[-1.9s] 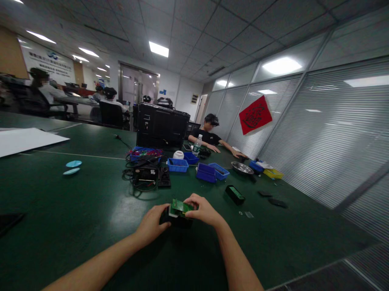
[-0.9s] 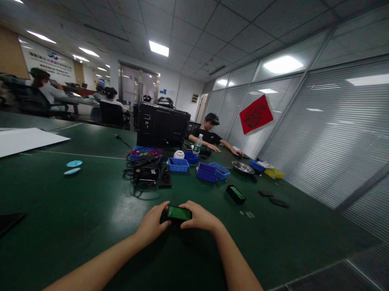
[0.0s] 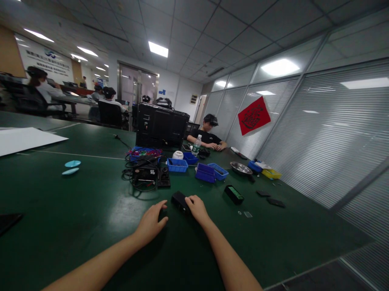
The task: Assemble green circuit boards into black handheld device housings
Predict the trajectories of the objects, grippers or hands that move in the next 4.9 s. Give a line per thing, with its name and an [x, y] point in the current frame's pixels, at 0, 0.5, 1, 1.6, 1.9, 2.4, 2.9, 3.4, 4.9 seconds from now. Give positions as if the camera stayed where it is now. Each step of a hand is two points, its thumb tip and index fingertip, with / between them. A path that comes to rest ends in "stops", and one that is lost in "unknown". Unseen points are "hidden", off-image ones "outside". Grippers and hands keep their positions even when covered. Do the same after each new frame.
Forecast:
black handheld device housing: [181, 202] [182, 201] [184, 203] [184, 206] [177, 206] [164, 208] [156, 210] [111, 207] [74, 198]
left hand: [165, 218]/[167, 202] [165, 218]/[167, 202] [165, 219]/[167, 202] [165, 218]/[167, 202] [168, 220]/[168, 200] [165, 217]/[170, 203] [161, 220]/[164, 205] [120, 213]/[121, 200] [77, 203]/[66, 190]
right hand: [187, 197]/[185, 203] [181, 205]/[186, 193] [188, 198]/[187, 202] [187, 199]/[187, 192] [180, 202]/[180, 194] [171, 208]/[166, 203] [183, 202]/[180, 199] stops

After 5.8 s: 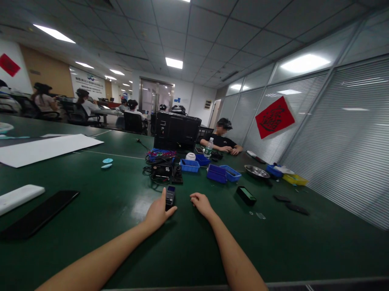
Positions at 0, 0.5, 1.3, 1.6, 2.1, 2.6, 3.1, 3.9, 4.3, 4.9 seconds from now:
black handheld device housing: [170, 198] [182, 198] [215, 194] [214, 194] [216, 181] [199, 195] [201, 195] [200, 199] stops
left hand: [174, 207]/[165, 189] [177, 213]/[181, 194] [179, 209]/[183, 199] [179, 205]/[182, 199] [178, 207]/[182, 201] stops
right hand: [193, 200]/[190, 198] [180, 198]/[185, 187] [211, 196]/[218, 193] [212, 196]/[218, 194] [217, 182]/[217, 181] [201, 192]/[202, 193] [205, 193]/[204, 197] [219, 194]/[221, 193] [220, 195]/[224, 192] [218, 193]/[225, 192]

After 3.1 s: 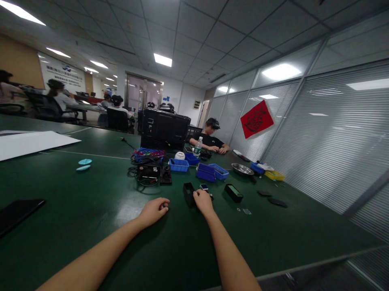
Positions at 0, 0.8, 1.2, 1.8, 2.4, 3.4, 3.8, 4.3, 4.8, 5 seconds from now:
black handheld device housing: [190, 195] [189, 198] [189, 198] [189, 198] [181, 204] [180, 205] [179, 206] [179, 205] [179, 200] [191, 194]
green circuit board with display: [206, 192] [207, 191] [210, 191] [209, 190] [187, 195] [185, 190] [181, 196] [180, 200] [180, 198] [191, 191]
left hand: [166, 209]/[170, 203] [166, 209]/[170, 205] [166, 209]/[170, 205] [166, 209]/[170, 204] [169, 211]/[169, 191] [172, 210]/[174, 194] [172, 210]/[174, 195] [172, 209]/[174, 195] [167, 202]/[168, 193] [168, 204]/[170, 197]
right hand: [194, 192]/[193, 196] [208, 192]/[210, 191] [209, 193]/[213, 190] [207, 191]/[213, 190] [191, 200]/[189, 191] [194, 197]/[191, 189] [190, 203]/[187, 195] [188, 206]/[185, 198] [181, 207]/[182, 198] [190, 197]/[195, 193]

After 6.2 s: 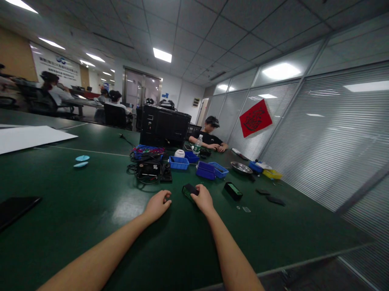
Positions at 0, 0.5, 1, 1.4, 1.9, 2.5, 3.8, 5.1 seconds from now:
black handheld device housing: [191, 193] [186, 192] [186, 195] [173, 196] [171, 197] [164, 199] [98, 180] [117, 187]
left hand: [169, 202]/[171, 196] [169, 202]/[171, 196] [169, 202]/[171, 197] [173, 200]/[170, 185] [170, 207]/[176, 193] [162, 210]/[168, 194] [100, 186]/[95, 174] [117, 192]/[112, 186]
right hand: [193, 195]/[196, 188] [188, 195]/[185, 187] [194, 187]/[193, 189] [181, 193]/[179, 197] [182, 195]/[181, 196] [187, 193]/[186, 194] stops

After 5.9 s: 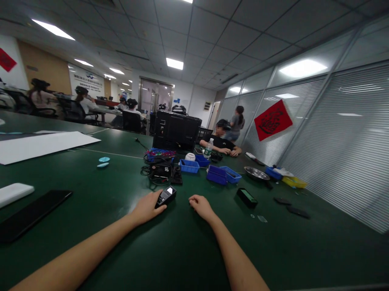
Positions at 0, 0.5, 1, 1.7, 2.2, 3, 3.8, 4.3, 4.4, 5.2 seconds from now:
black handheld device housing: [165, 199] [187, 201] [191, 197] [209, 194] [211, 194] [196, 198] stops
green circuit board with display: hidden hidden hidden hidden hidden [212, 191] [211, 192] [219, 193] [221, 193] [224, 193]
left hand: [165, 206]/[164, 191] [183, 219]/[185, 197] [181, 218]/[187, 212] [178, 218]/[182, 213] stops
right hand: [191, 202]/[188, 201] [191, 195]/[189, 195] [192, 201]/[195, 197] [208, 196]/[213, 196] [210, 196]/[216, 195] [201, 193]/[202, 196] [209, 196]/[212, 190] [221, 192]/[222, 191] [218, 192]/[222, 190] [222, 192]/[228, 192]

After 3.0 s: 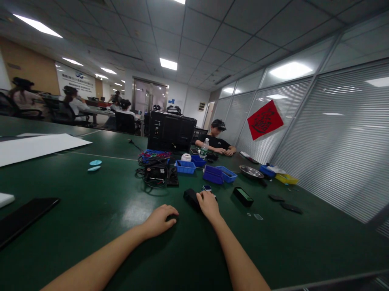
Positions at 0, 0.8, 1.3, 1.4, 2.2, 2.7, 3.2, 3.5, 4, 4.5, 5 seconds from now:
black handheld device housing: [193, 200] [194, 202] [194, 202] [194, 202] [194, 202] [194, 202] [185, 209] [183, 210] stops
green circuit board with display: [208, 192] [208, 192] [215, 192] [217, 193] [220, 193] [207, 192] [192, 198] [189, 199] [196, 195] [184, 201] [184, 202]
left hand: [175, 221]/[180, 216] [175, 221]/[180, 217] [174, 222]/[180, 217] [175, 222]/[180, 217] [175, 222]/[180, 217] [174, 222]/[180, 217] [173, 216]/[173, 196] [177, 216]/[176, 193] [174, 215]/[175, 199] [174, 216]/[176, 200] [174, 215]/[174, 195]
right hand: [198, 194]/[199, 196] [205, 196]/[209, 190] [217, 192]/[219, 190] [215, 192]/[219, 190] [218, 191]/[224, 191] [207, 197]/[209, 190] [197, 204]/[195, 194] [193, 205]/[192, 198] [198, 199]/[200, 194] [191, 205]/[189, 200] [189, 209]/[187, 200]

